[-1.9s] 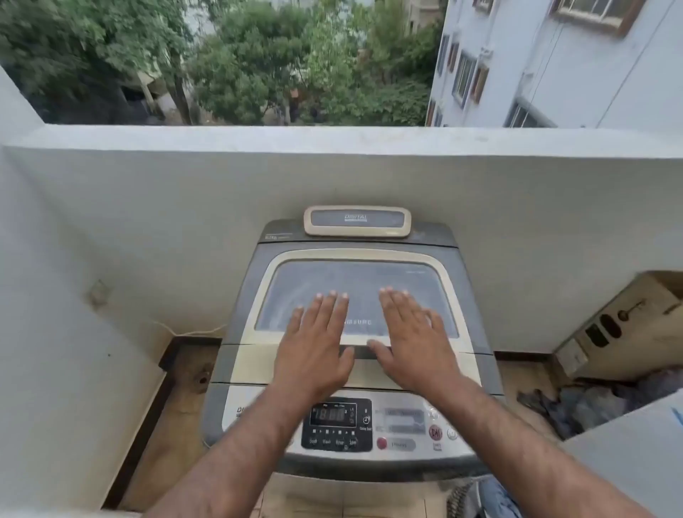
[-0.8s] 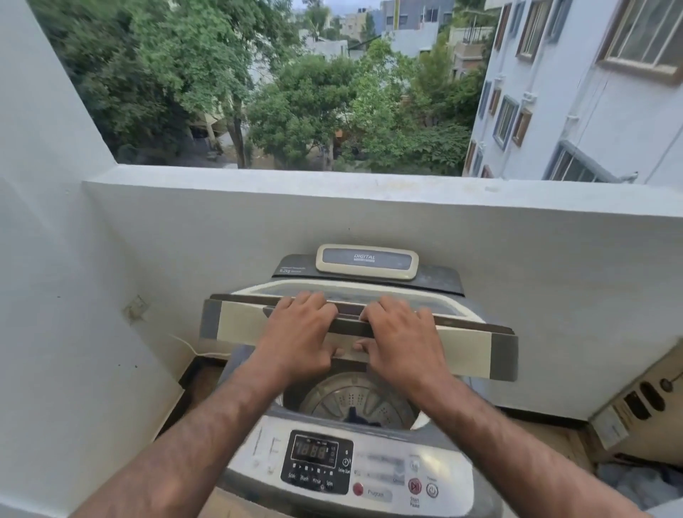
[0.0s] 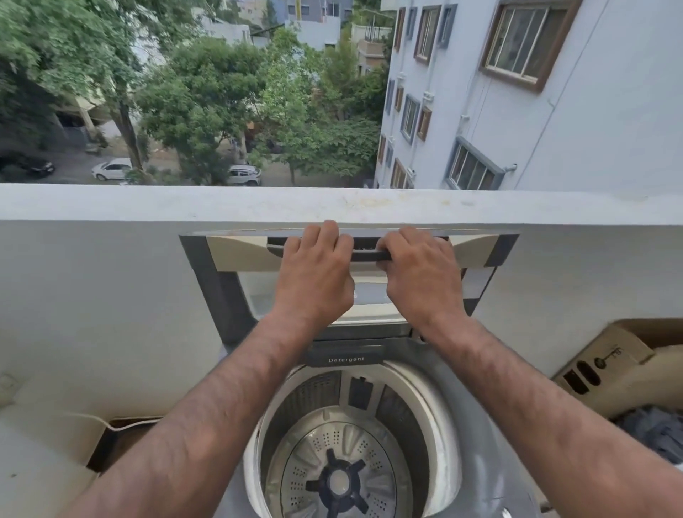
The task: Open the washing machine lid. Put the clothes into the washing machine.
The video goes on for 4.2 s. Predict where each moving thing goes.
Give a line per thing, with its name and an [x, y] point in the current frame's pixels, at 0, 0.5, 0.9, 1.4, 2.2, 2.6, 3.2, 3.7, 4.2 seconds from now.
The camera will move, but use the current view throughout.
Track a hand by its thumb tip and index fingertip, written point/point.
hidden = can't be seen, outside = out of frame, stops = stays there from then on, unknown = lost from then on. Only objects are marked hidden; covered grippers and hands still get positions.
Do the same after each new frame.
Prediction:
washing machine lid: [363, 283] [365, 283] [370, 286] [344, 259] stops
left hand: [334, 277]/[334, 260] [335, 279]/[335, 250] [341, 287]/[351, 254] [526, 447]/[528, 397] outside outside outside outside outside
right hand: [388, 261]/[384, 252] [397, 272]/[387, 241] [390, 290]/[383, 236] [555, 453]/[562, 381] outside outside outside outside outside

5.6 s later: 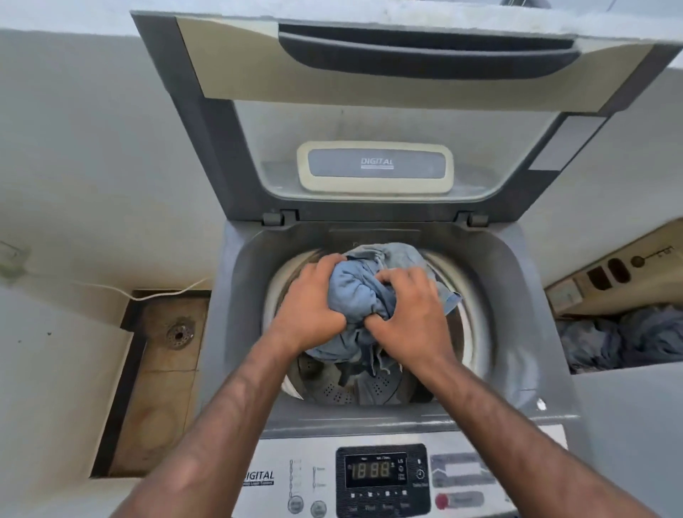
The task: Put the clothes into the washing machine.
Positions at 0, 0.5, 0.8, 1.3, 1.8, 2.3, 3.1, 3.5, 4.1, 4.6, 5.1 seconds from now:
light blue-grey clothes bundle: [368, 299] [362, 359] [369, 359] [369, 359] [369, 359] [369, 359] [369, 359] [369, 359] [369, 359] [369, 359] hidden
blue and navy garment: [532, 488] [532, 488] [532, 488] [532, 488] [532, 488] [527, 468] [532, 468] [573, 489] outside [627, 343] [379, 318]
left hand: [342, 318]/[344, 262] [356, 353]/[360, 296] [396, 350]/[395, 284] outside [584, 510]/[581, 469] [520, 485]/[523, 455] [534, 463]/[532, 464] [600, 454]/[586, 467] outside [630, 262]/outside [371, 267]/[378, 291]
right hand: [373, 317]/[377, 281] [373, 350]/[378, 299] [410, 352]/[421, 291] outside outside/[618, 498] [513, 493]/[535, 469] [532, 493]/[541, 476] outside/[604, 502] outside outside [435, 385]/[401, 324]

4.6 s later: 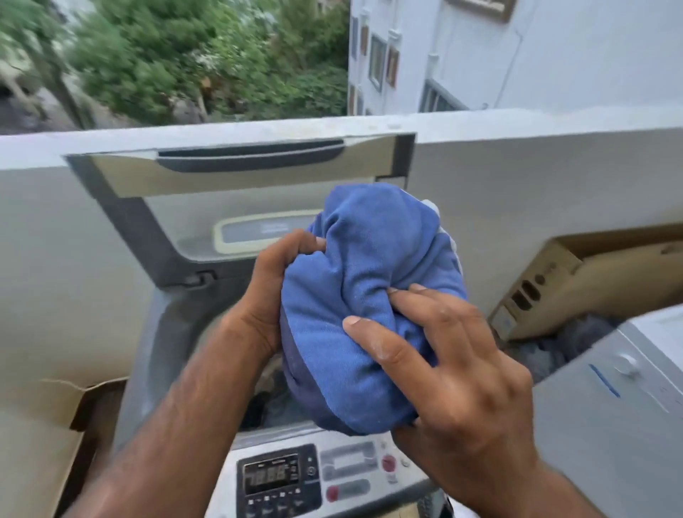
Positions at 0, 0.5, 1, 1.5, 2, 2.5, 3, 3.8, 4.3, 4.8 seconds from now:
blue and navy garment: [368, 304] [270, 340] [293, 380] [321, 391] stops
white garment: [482, 506] [482, 506] [482, 506] [482, 506] [482, 506] [482, 506] [482, 506] [462, 495] [504, 511] [584, 504]
left hand: [333, 252]/[320, 273] [239, 294]/[243, 310] [276, 356]/[278, 354] [298, 367]/[288, 345] [439, 340]/[431, 303] [624, 437]/[607, 390] outside/[505, 500] [465, 517]/[457, 491] [506, 480]/[495, 474] [583, 456]/[585, 460]
right hand: [400, 343]/[358, 317] [291, 374]/[262, 331] [330, 392]/[299, 354] [325, 391]/[299, 351] [439, 369]/[429, 310] [621, 451]/[615, 391] outside outside/[467, 511] outside outside/[594, 501]

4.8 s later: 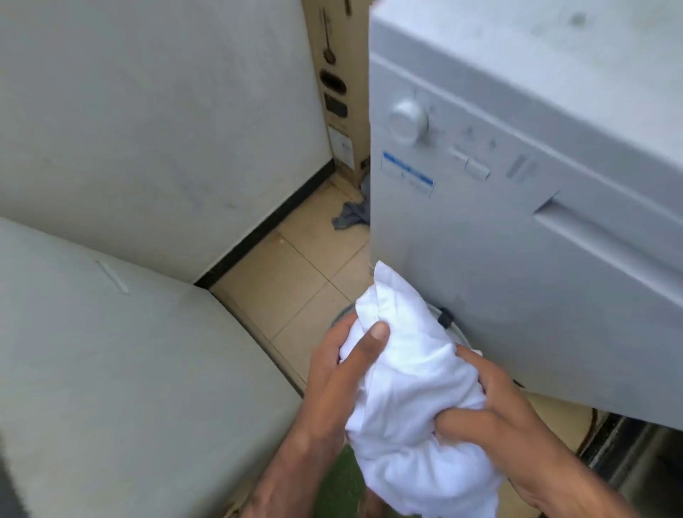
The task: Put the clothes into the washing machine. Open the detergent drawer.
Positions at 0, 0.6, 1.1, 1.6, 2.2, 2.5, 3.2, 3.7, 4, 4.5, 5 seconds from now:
white garment: [414, 395] hidden hidden outside outside outside stops

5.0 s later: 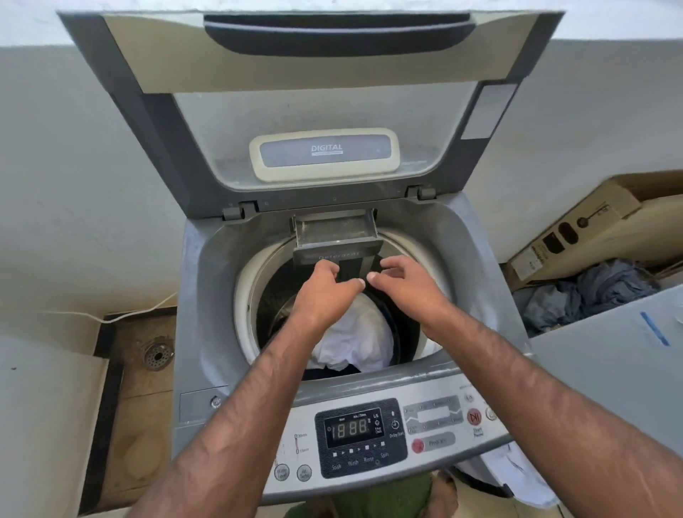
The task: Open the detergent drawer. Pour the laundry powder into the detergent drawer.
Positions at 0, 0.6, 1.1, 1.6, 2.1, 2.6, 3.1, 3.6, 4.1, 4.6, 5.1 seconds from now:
orange and white laundry powder packet: hidden outside outside outside outside outside outside outside outside [642, 262] [370, 282]
metal spoon: hidden hidden hidden hidden hidden outside outside outside outside outside [401, 259]
left hand: [362, 277]/[338, 264] [643, 315]/[632, 264] outside outside outside outside outside outside outside [652, 208]/[606, 239] [320, 249]/[330, 273]
right hand: [368, 275]/[379, 263] [625, 313]/[626, 266] outside outside outside outside outside outside outside outside [436, 250]/[422, 248]

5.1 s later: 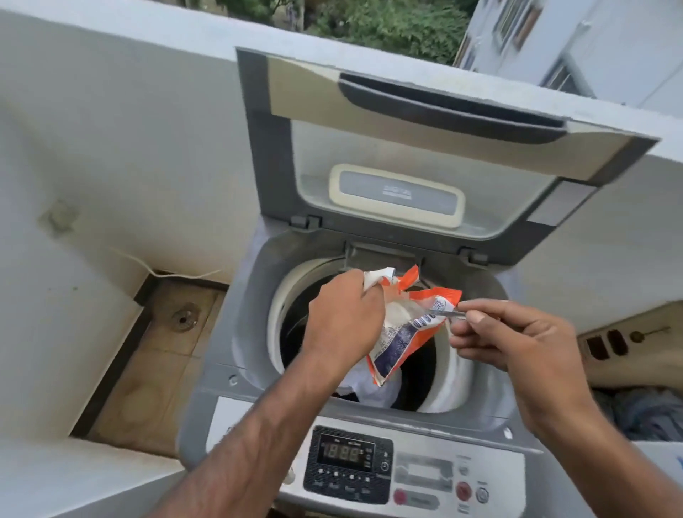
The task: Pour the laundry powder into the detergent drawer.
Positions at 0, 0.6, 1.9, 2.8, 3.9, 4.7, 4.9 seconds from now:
orange and white laundry powder packet: [403, 324] [382, 324] [362, 331] [368, 332] [366, 327] [371, 331] [372, 334]
metal spoon: [440, 313] [400, 310] [385, 258] hidden [388, 251] [395, 284] [386, 316]
left hand: [370, 280]/[372, 304] [350, 292]/[351, 314] [328, 310]/[339, 316] [342, 305]/[351, 315] [338, 305]/[343, 317] [342, 310]/[349, 318] [343, 312]/[352, 320]
right hand: [474, 316]/[462, 310] [440, 307]/[429, 304] [407, 264]/[404, 256] [388, 305]/[376, 307] [408, 255]/[402, 249] [423, 276]/[413, 275] [402, 307]/[393, 307]

